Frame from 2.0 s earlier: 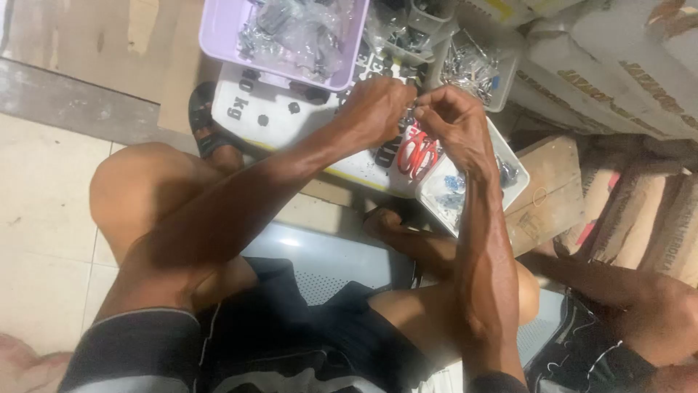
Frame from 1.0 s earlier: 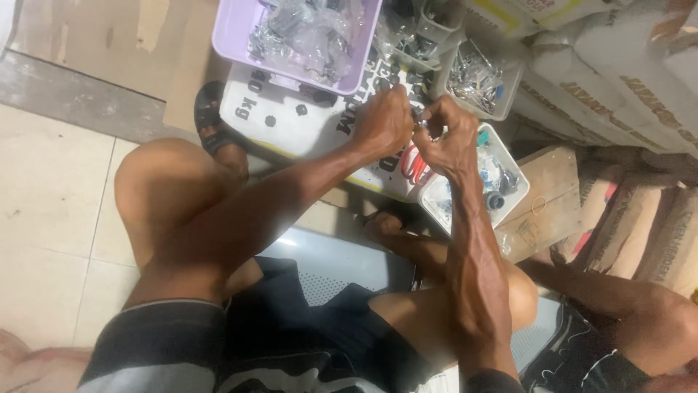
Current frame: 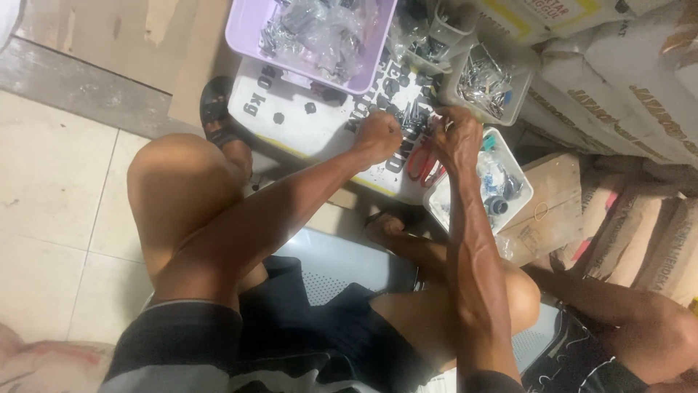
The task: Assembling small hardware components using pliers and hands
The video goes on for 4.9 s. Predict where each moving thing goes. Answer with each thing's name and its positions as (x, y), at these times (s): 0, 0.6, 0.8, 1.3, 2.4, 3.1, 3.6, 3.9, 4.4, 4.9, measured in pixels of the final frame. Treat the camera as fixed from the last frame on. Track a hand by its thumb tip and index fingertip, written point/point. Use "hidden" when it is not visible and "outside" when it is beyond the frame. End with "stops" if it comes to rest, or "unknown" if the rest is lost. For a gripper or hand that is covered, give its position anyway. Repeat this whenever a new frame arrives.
left hand: (395, 131)/(399, 135) (402, 138)/(407, 140) (408, 132)/(427, 112) (407, 129)/(411, 133) (394, 113)/(392, 116) (390, 120)/(387, 125) (392, 122)/(390, 126) (412, 127)/(431, 108) (408, 121)/(411, 122) (401, 129)/(402, 133)
right hand: (441, 122)/(435, 117) (423, 140)/(426, 135) (426, 133)/(428, 132) (426, 127)/(429, 120) (429, 125)/(438, 120) (433, 118)/(430, 118) (431, 132)/(432, 127) (437, 130)/(434, 123) (431, 122)/(432, 110) (408, 135)/(408, 126)

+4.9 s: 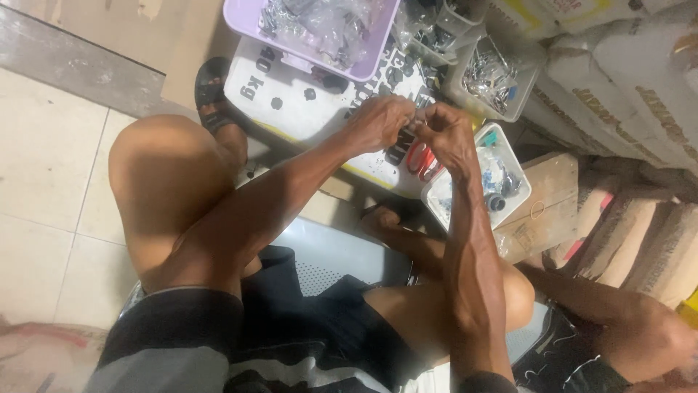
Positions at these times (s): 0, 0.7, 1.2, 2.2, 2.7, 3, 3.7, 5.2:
small metal rivet: (420, 120) (428, 106) (433, 118) hidden hidden hidden hidden hidden
left hand: (402, 121)/(402, 125) (392, 105)/(392, 109) (389, 115)/(389, 117) (409, 118)/(405, 128) (412, 113)/(413, 110) (410, 111)/(402, 111) (386, 116)/(385, 118) (406, 129)/(405, 137)
right hand: (409, 127)/(409, 118) (415, 112)/(422, 101) (425, 122)/(423, 118) (428, 117)/(429, 107) (420, 117)/(419, 109) (410, 123)/(410, 108) (421, 115)/(415, 108) (419, 130)/(415, 124)

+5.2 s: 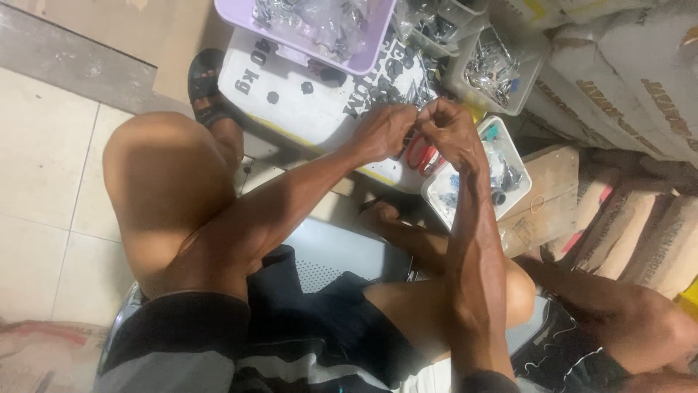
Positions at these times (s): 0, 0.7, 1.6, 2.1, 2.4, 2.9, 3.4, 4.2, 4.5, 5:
small metal rivet: (420, 116) (436, 105) hidden hidden hidden hidden hidden hidden hidden hidden
left hand: (408, 123)/(406, 131) (401, 105)/(397, 107) (398, 109)/(395, 114) (414, 118)/(416, 120) (409, 119)/(411, 121) (418, 108)/(416, 104) (418, 113)/(414, 109) (419, 90)/(414, 105) (393, 128)/(384, 132) (391, 186)/(385, 182)
right hand: (421, 124)/(418, 118) (430, 109)/(427, 99) (440, 132)/(435, 130) (443, 111)/(442, 102) (432, 123)/(431, 114) (421, 114)/(424, 107) (424, 123)/(430, 116) (444, 126)/(441, 126) (431, 104)/(430, 90) (410, 91)/(412, 65)

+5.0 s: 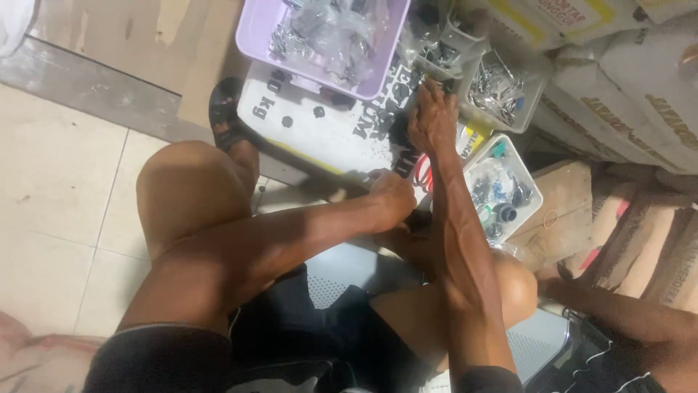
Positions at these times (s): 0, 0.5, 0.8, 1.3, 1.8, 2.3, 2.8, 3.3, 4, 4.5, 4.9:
left hand: (400, 202)/(393, 198) (404, 227)/(398, 199) (387, 165)/(385, 171) (392, 134)/(387, 128) (446, 99)/(448, 107) (458, 64)/(461, 57) (462, 77)/(465, 73) (468, 87)/(471, 85) (432, 78)/(439, 77) (432, 81)/(437, 79) (444, 84)/(447, 95)
right hand: (416, 112)/(418, 87) (424, 123)/(424, 115) (431, 121)/(429, 122) (408, 125)/(406, 124) (467, 107)/(464, 117) (447, 136)/(452, 124) (448, 100)/(434, 120) (437, 129)/(439, 135) (462, 107)/(457, 109) (455, 110)/(453, 111) (453, 95)/(464, 84)

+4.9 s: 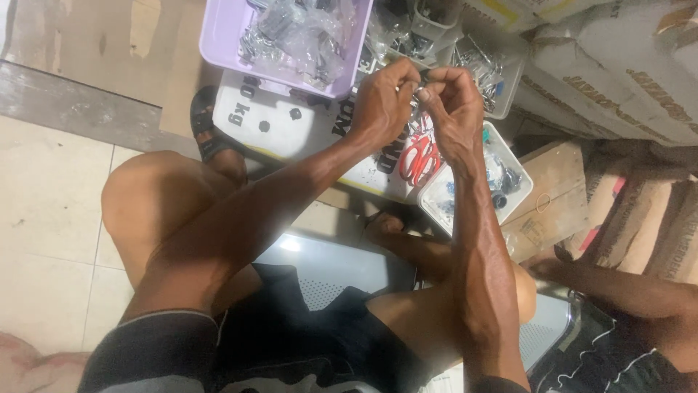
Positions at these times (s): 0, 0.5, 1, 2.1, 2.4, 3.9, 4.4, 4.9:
left hand: (412, 79)/(415, 90) (402, 66)/(407, 57) (389, 105)/(388, 109) (372, 121)/(377, 121) (384, 107)/(390, 111) (401, 83)/(407, 91) (365, 132)/(367, 134) (360, 119)/(364, 112)
right hand: (420, 90)/(430, 77) (397, 104)/(399, 105) (388, 136)/(393, 110) (427, 101)/(421, 101) (419, 117)/(418, 116) (414, 94)/(411, 88) (401, 108)/(400, 101) (383, 114)/(383, 112)

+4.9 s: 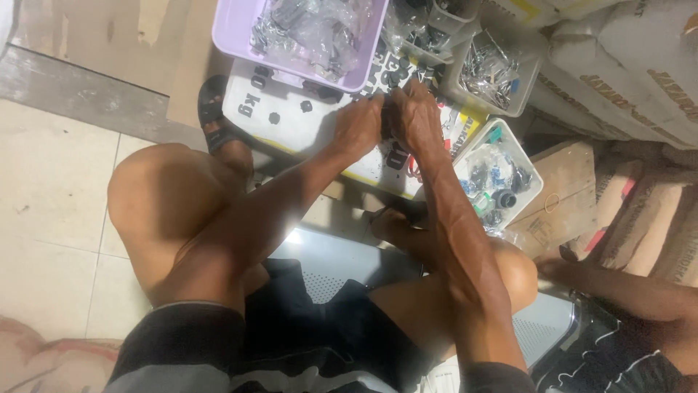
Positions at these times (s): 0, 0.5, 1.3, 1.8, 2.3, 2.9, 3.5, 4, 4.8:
left hand: (374, 112)/(378, 106) (381, 109)/(383, 108) (392, 112)/(397, 105) (407, 118)/(411, 119) (400, 111)/(408, 108) (383, 129)/(385, 127) (383, 118)/(386, 118) (381, 116)/(385, 113) (395, 116)/(402, 115)
right hand: (397, 108)/(397, 105) (416, 129)/(422, 123) (421, 126)/(419, 127) (409, 128)/(405, 127) (410, 119)/(409, 105) (406, 116)/(405, 116) (413, 129)/(411, 119) (406, 133)/(399, 127) (406, 127)/(407, 119)

